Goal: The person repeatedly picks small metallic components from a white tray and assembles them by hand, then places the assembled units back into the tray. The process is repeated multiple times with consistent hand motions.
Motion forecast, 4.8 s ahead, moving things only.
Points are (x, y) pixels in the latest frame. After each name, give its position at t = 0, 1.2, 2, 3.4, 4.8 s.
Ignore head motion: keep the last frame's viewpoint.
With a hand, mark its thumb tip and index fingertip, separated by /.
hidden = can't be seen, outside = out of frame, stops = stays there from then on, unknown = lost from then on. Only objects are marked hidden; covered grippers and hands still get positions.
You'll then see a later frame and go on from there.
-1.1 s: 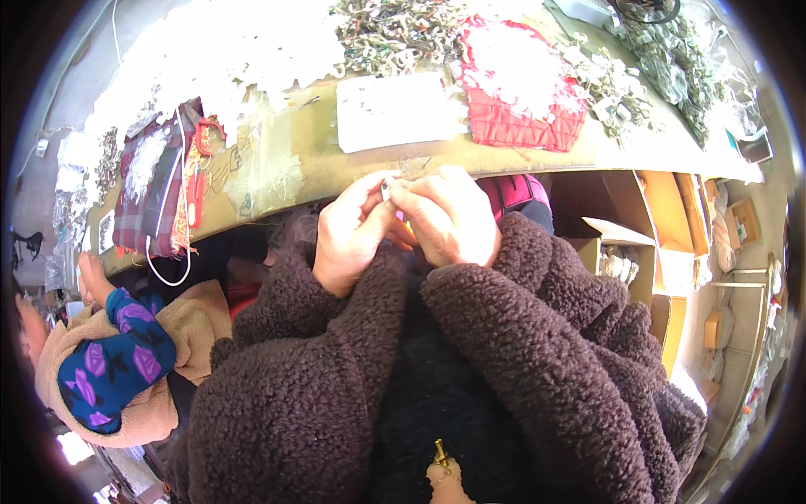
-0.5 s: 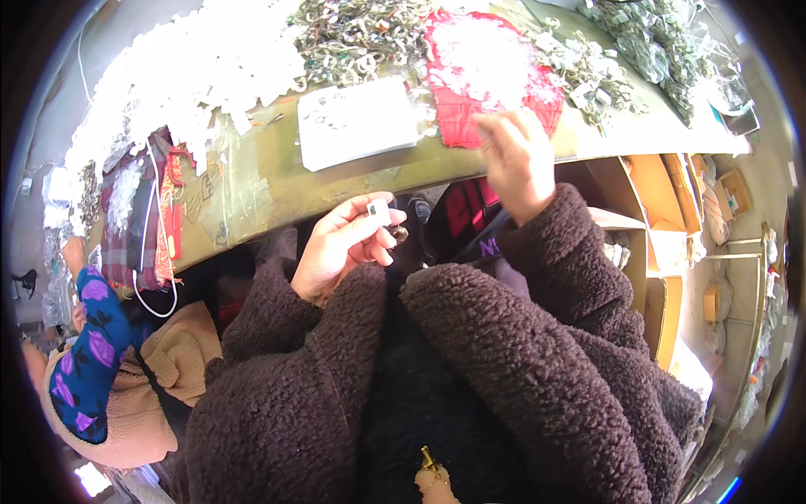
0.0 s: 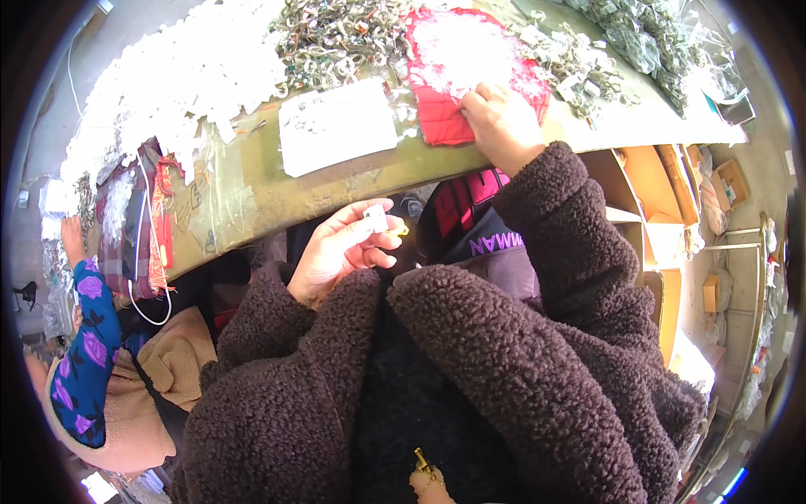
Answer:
small clear plastic cap: hidden (385, 203) (387, 226) hidden hidden
left hand: (369, 219)/(386, 204) (365, 205)/(387, 196) (371, 222)/(387, 218) (310, 47)/(310, 38) (343, 164)/(354, 162)
right hand: (468, 110)/(470, 107) (391, 204)/(392, 199) (399, 226)/(398, 215) (443, 61)/(439, 18) (371, 181)/(356, 151)

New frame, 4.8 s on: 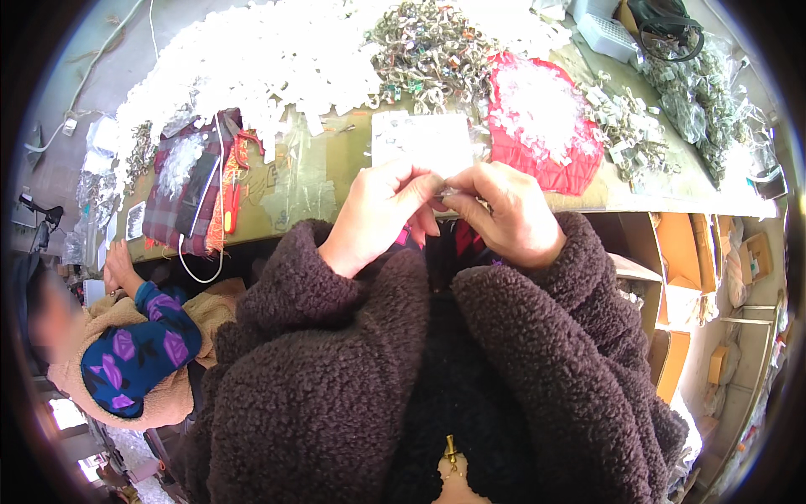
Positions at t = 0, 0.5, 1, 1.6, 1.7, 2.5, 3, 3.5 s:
small dark metallic component: (443, 193) (442, 189) (426, 170) (448, 158) (423, 156) (404, 174) (400, 176) (406, 169)
white plastic housing: hidden hidden hidden (308, 131) (343, 151) (375, 172) (374, 161) (368, 162)
left hand: (434, 185)/(441, 185) (430, 183)/(434, 187) (411, 158)/(418, 163) (312, 139)/(303, 134) (334, 162)/(330, 147) (393, 181)/(393, 164) (405, 180)/(397, 158) (400, 170)/(393, 152)
right hand: (457, 205)/(452, 179) (451, 204)/(446, 178) (449, 177)/(440, 164) (457, 155)/(454, 153) (437, 155)/(434, 155) (420, 169)/(418, 169) (415, 176)/(401, 172) (422, 180)/(426, 173)

